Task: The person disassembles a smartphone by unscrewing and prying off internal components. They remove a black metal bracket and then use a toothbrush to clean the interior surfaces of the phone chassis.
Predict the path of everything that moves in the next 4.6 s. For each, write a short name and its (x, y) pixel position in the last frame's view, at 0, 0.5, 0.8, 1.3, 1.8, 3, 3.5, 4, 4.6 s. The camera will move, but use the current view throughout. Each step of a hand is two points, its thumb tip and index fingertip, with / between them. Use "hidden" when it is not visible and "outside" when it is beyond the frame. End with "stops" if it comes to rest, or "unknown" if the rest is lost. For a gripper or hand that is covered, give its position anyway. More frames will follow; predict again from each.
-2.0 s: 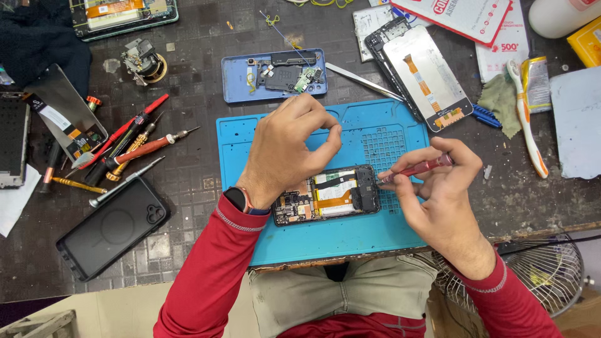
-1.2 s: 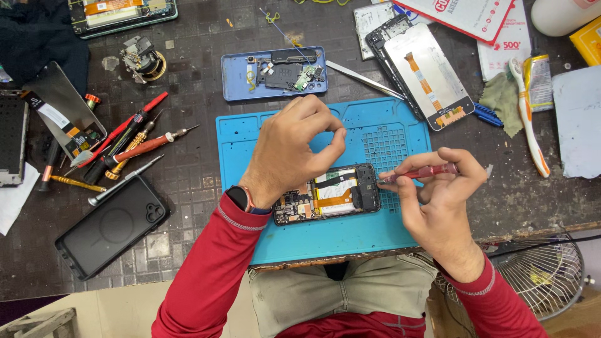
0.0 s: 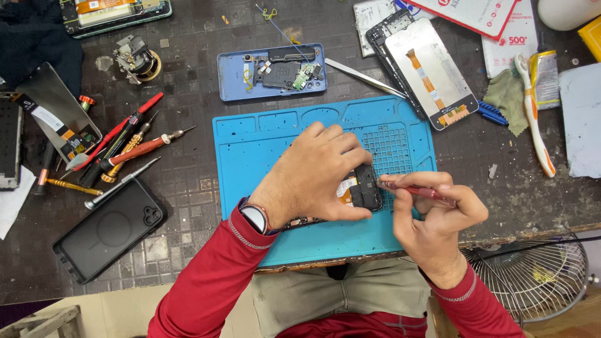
pinkish-red precision screwdriver: (418, 192) (404, 180) (394, 178) (390, 181) (391, 179) (392, 181) (398, 178) (398, 180) (457, 159)
left hand: (365, 215)/(360, 164) (363, 218)/(362, 161) (364, 219)/(362, 162) (363, 219)/(363, 161) (358, 220)/(364, 162) (360, 219)/(365, 161) (360, 219)/(365, 162) (361, 220)/(365, 163) (365, 189)/(368, 172)
right hand: (400, 184)/(434, 187) (387, 182)/(402, 170) (397, 188)/(392, 165) (411, 192)/(390, 177) (402, 193)/(388, 173) (402, 188)/(395, 169) (405, 180)/(407, 164) (396, 189)/(399, 166) (462, 148)/(471, 127)

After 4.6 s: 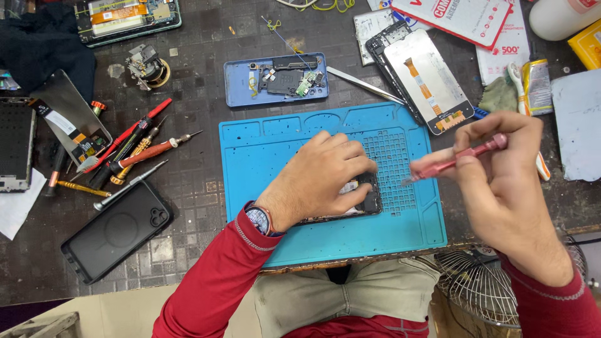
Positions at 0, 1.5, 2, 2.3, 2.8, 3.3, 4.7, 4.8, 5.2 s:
pinkish-red precision screwdriver: (455, 161) (384, 175) (418, 168) (454, 156) (431, 173) (426, 174) (402, 182) (401, 182) (394, 183)
left hand: (366, 191)/(370, 174) (354, 185)/(361, 168) stops
right hand: (461, 149)/(468, 129) (380, 187)/(389, 174) (413, 171)/(402, 153) (435, 163)/(427, 152) (412, 179)/(432, 164) (403, 178)/(457, 149) (406, 179)/(420, 170) (411, 185)/(415, 175) (402, 188)/(399, 172)

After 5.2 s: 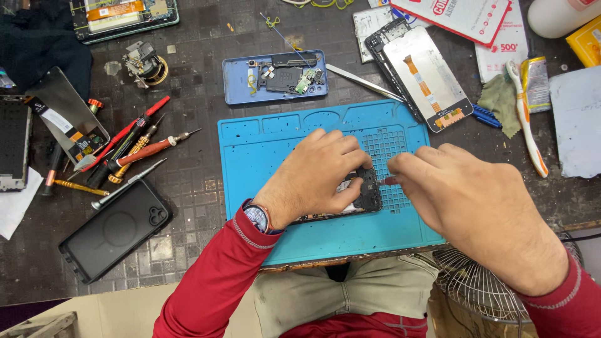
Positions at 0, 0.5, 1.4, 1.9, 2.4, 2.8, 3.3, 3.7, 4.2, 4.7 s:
pinkish-red precision screwdriver: (394, 180) (394, 179) (396, 177) (436, 158) (409, 161) (425, 173) (428, 174) (421, 180) (398, 186) (396, 185)
right hand: (403, 185)/(400, 169) (410, 187)/(401, 173) (405, 185)/(408, 167) (444, 153)/(452, 126) (415, 166)/(413, 154) (415, 176)/(438, 159) (416, 173)/(458, 148) (408, 178)/(446, 159) (390, 188)/(415, 183) (401, 193)/(399, 175)

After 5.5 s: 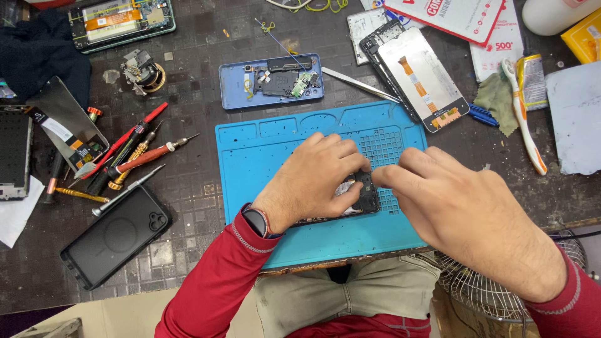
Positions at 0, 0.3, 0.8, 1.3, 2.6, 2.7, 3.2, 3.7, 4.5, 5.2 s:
pinkish-red precision screwdriver: (387, 184) (385, 184) (409, 168) (387, 184) (374, 179) (374, 179) (392, 176) (379, 182) (385, 180) (401, 171)
right hand: (403, 199)/(385, 178) (386, 192)/(388, 170) (419, 173)/(418, 153) (378, 192)/(382, 179) (372, 182)/(389, 182) (372, 183)/(388, 181) (380, 181)/(386, 171) (372, 189)/(384, 186) (376, 187)/(387, 178) (391, 175)/(393, 168)

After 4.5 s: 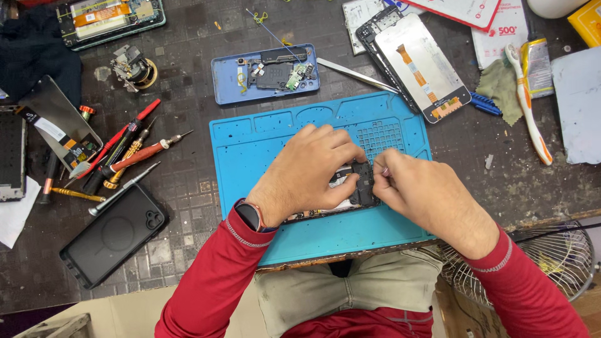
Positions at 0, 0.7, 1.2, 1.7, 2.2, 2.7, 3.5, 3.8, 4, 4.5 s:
pinkish-red precision screwdriver: (385, 173) (401, 163) (393, 176) (383, 174) (384, 173) (380, 153) (423, 103) (433, 126) (421, 141) (412, 150)
left hand: (353, 182)/(356, 163) (354, 181)/(358, 163) (353, 173)/(353, 159) (318, 117)/(312, 113) (312, 112)/(307, 108) (310, 111)/(305, 108) (369, 197)/(342, 157) (370, 212)/(348, 160) (369, 212)/(351, 160) (367, 205)/(349, 156)
right hand: (376, 180)/(387, 171) (391, 168)/(393, 161) (380, 181)/(386, 173) (377, 182)/(389, 173) (376, 184)/(381, 172) (363, 160)/(370, 157) (421, 109)/(437, 79) (424, 125)/(453, 113) (409, 142)/(444, 112) (386, 155)/(435, 120)

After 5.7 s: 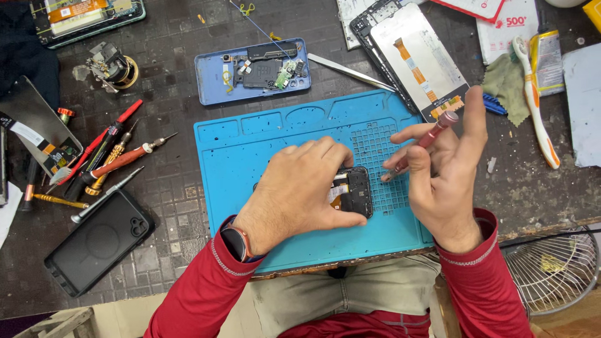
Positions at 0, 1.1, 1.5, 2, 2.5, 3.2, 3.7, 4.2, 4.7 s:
pinkish-red precision screwdriver: (420, 146) (421, 223) (394, 226) (365, 224) hidden hidden hidden hidden hidden
opened black smartphone chassis with exposed battery and board: (315, 198) (317, 204) (317, 204) (314, 205) (317, 200) (304, 215) stops
left hand: (361, 223)/(342, 164) (348, 232)/(348, 172) (347, 232)/(347, 171) (347, 231)/(344, 175) (347, 225)/(348, 168) (355, 254)/(357, 207) outside/(245, 315) outside/(253, 316) outside/(248, 330)
right hand: (412, 145)/(477, 97) (409, 222)/(468, 197) (379, 218)/(415, 189) (366, 238)/(373, 228) (364, 242)/(364, 223) (361, 236)/(361, 224) (351, 231)/(357, 224) (351, 228)/(353, 211) (378, 254)/(360, 232)

